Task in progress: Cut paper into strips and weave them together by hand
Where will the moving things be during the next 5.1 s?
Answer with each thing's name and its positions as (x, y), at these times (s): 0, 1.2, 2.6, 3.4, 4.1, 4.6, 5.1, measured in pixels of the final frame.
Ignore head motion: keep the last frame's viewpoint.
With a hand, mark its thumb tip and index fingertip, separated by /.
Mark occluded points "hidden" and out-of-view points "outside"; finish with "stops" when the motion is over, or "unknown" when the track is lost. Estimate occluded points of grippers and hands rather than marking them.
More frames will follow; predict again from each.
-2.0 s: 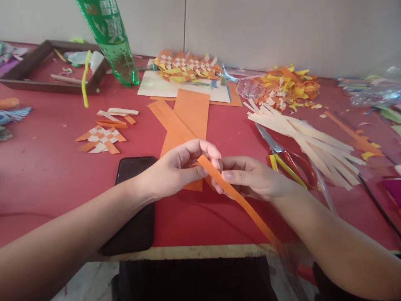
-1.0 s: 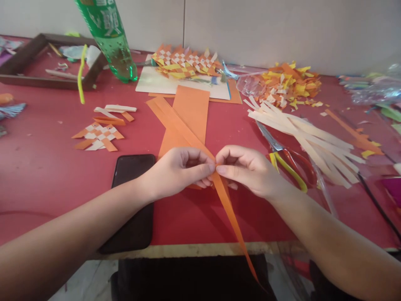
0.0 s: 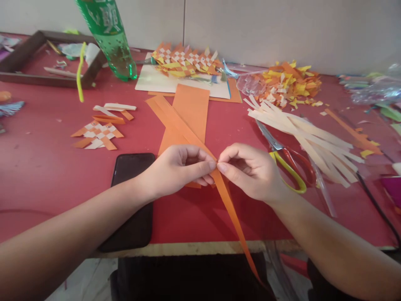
orange paper strip (two narrow halves): (234, 217) (229, 223) (225, 223) (224, 223) (221, 215) (226, 216) (223, 205)
left hand: (220, 165)/(215, 170) (219, 165)/(213, 172) (218, 167)/(213, 177) (219, 168)/(210, 177) (220, 169)/(208, 177) (217, 163)/(207, 171) (218, 165)/(207, 173)
right hand: (218, 165)/(223, 170) (219, 167)/(224, 173) (220, 169)/(226, 175) (222, 169)/(232, 177) stops

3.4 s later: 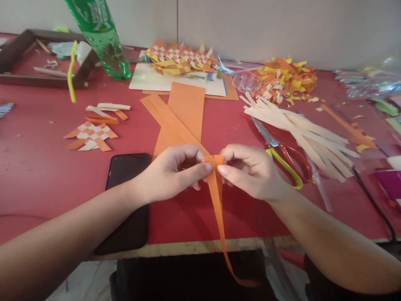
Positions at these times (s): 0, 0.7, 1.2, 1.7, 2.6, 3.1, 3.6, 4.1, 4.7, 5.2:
orange paper strip (two narrow halves): (220, 222) (217, 214) (221, 215) (218, 204) (214, 192) (215, 191) (215, 186) (216, 183) (214, 179) (217, 181)
right hand: (218, 167)/(228, 175) (219, 164)/(229, 173) (219, 164)/(229, 174) (216, 164)/(230, 174) (218, 160)/(225, 171) (220, 153)/(227, 167) (217, 159)/(225, 171) (216, 163)/(224, 174) (219, 160)/(225, 172) (217, 169)/(224, 178)

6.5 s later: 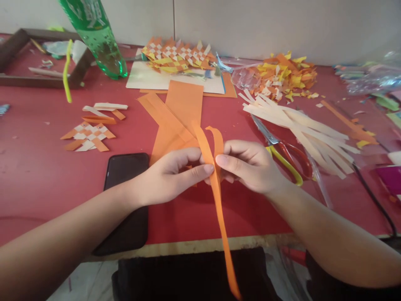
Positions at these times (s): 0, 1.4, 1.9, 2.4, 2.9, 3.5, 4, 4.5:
orange paper strip (two narrow halves): (215, 171) (215, 169) (214, 167) (214, 163) (213, 163) (211, 159) stops
left hand: (214, 165)/(210, 178) (218, 168)/(213, 183) (215, 160)/(212, 175) (214, 164)/(206, 177) (214, 164)/(207, 176) (213, 159)/(209, 172) (213, 166)/(201, 179) (216, 169)/(208, 182)
right hand: (215, 157)/(223, 170) (218, 163)/(220, 169) (214, 160)/(223, 173) (211, 167)/(225, 175) (212, 157)/(225, 169) (212, 162)/(226, 172) (210, 169)/(224, 173) (214, 160)/(227, 171)

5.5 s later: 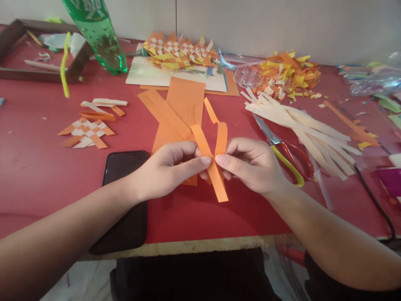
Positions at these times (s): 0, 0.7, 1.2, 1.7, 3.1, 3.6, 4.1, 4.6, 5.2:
orange paper strip (two narrow halves): (212, 155) (212, 157) (210, 152) (209, 144) (242, 157) (257, 127) (231, 115) (241, 132) (241, 132)
long orange paper strip: (177, 125) (177, 125) (177, 125) (177, 125) (177, 125) (177, 125) (177, 125) (186, 126) (210, 110)
left hand: (216, 160)/(205, 174) (215, 160)/(203, 172) (217, 168)/(212, 181) (217, 165)/(213, 178) (216, 184)/(199, 199) (225, 180)/(210, 196) (213, 162)/(199, 180) (202, 148)/(194, 164) (199, 138)/(194, 138)
right hand: (215, 157)/(227, 169) (215, 158)/(230, 171) (217, 165)/(226, 177) (215, 158)/(224, 170) (242, 138)/(235, 149) (230, 112)/(241, 116) (224, 125)/(223, 125) (193, 144)/(193, 138) (208, 133)/(199, 133)

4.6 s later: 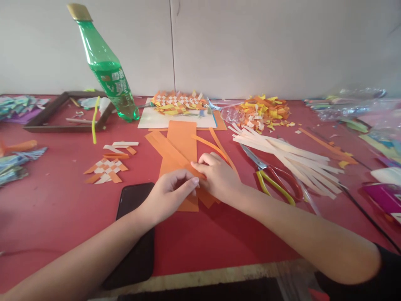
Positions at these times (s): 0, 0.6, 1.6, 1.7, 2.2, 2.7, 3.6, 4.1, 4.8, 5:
long orange paper strip: (185, 163) (198, 161) (211, 166) (210, 168) (222, 183) (217, 164) (215, 181) (218, 179) (223, 184) (221, 177)
left hand: (198, 179)/(194, 193) (196, 172)/(192, 171) (195, 181)/(196, 159) (198, 186)/(203, 162) (204, 198)/(206, 174) (193, 182)/(197, 178) (206, 192)/(202, 178) (195, 183)/(195, 177) (193, 182)/(200, 179) (196, 185)/(202, 181)
right hand: (192, 174)/(192, 168) (202, 167)/(196, 166) (248, 166)/(243, 175) (247, 169)/(245, 180) (259, 166)/(262, 181) (257, 164)/(254, 170) (249, 170)/(257, 182) unknown

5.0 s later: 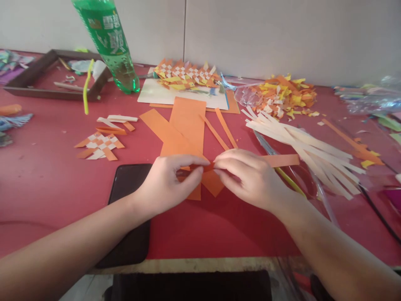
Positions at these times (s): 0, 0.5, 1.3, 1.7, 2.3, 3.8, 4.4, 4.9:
long orange paper strip: (238, 164) (239, 166) (255, 154) (247, 154) (249, 160) (254, 152) (255, 152) (259, 147)
left hand: (200, 171)/(208, 167) (204, 174)/(207, 173) (210, 171)/(201, 158) (210, 171)/(203, 158) (211, 167)/(205, 148) (211, 168)/(206, 154) (211, 169)/(205, 161) (207, 164)/(196, 146)
right hand: (221, 169)/(213, 171) (220, 168)/(214, 171) (218, 166)/(216, 150) (215, 170)/(216, 159) (213, 172)/(217, 164) (217, 165)/(219, 169) (215, 166)/(217, 172) (220, 159)/(222, 166)

